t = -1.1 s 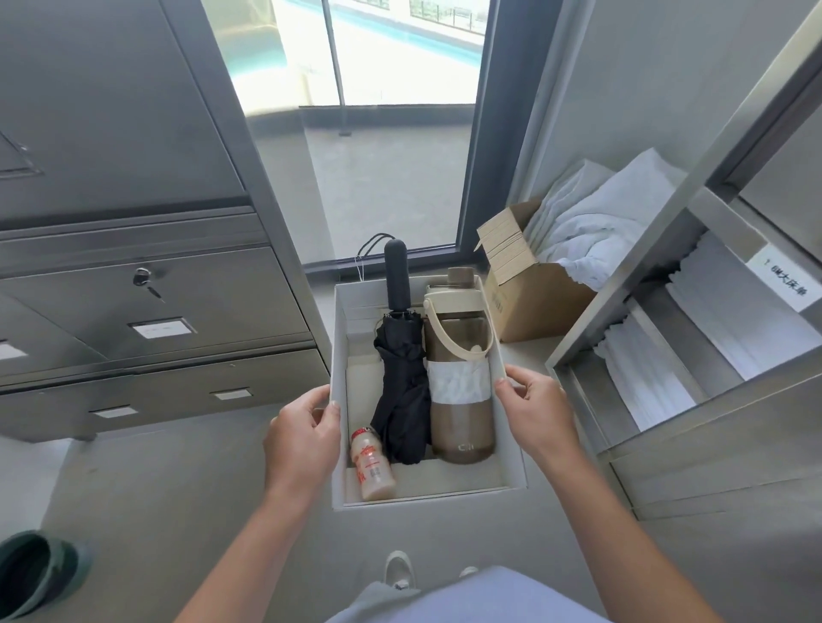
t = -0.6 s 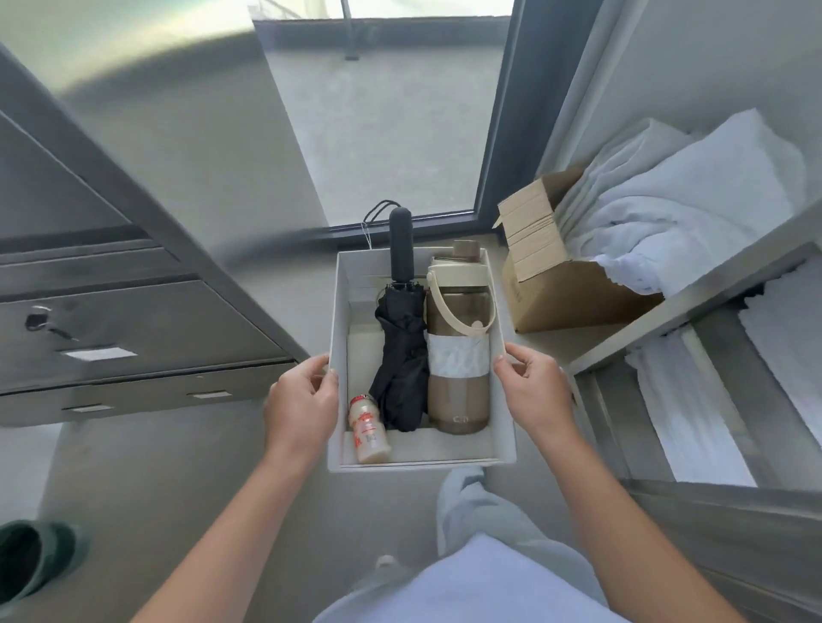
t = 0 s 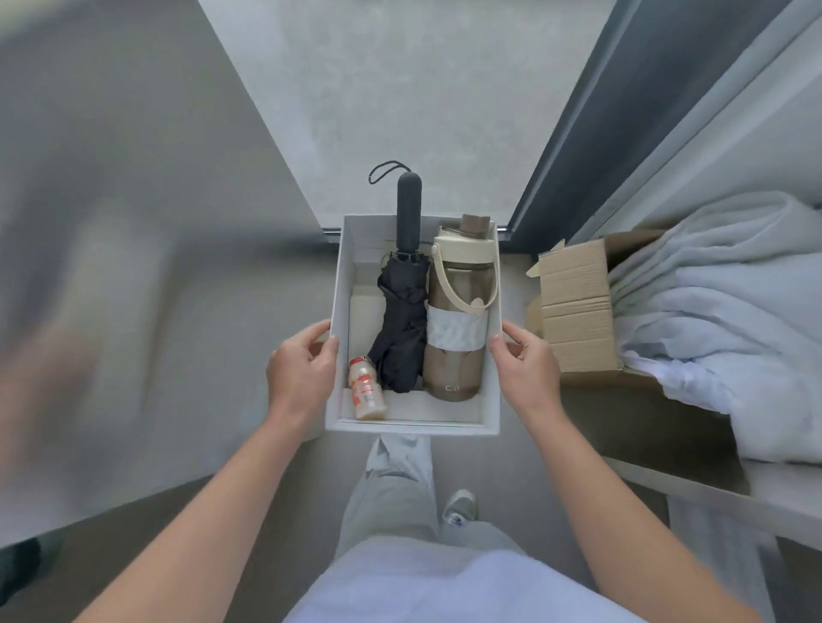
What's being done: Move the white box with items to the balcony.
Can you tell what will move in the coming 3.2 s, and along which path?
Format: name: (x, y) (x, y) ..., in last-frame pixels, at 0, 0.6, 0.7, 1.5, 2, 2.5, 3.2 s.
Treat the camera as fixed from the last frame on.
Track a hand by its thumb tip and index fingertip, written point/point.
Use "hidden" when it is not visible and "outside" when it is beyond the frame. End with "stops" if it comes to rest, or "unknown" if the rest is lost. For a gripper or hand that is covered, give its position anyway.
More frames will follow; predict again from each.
white box with items: (415, 325) (412, 286) (414, 296) (420, 300) (420, 302) (421, 302) (423, 293)
left hand: (335, 337)/(333, 321) (370, 292)/(370, 287) (375, 302)/(375, 298) (389, 310)/(386, 305) (389, 311)/(386, 311) (390, 312)/(389, 311) (394, 294)/(394, 299)
right hand: (492, 334)/(500, 320) (453, 296)/(452, 291) (451, 306)/(446, 307) (451, 309)/(449, 304) (451, 310)/(454, 308) (452, 310)/(454, 307) (453, 294)/(452, 296)

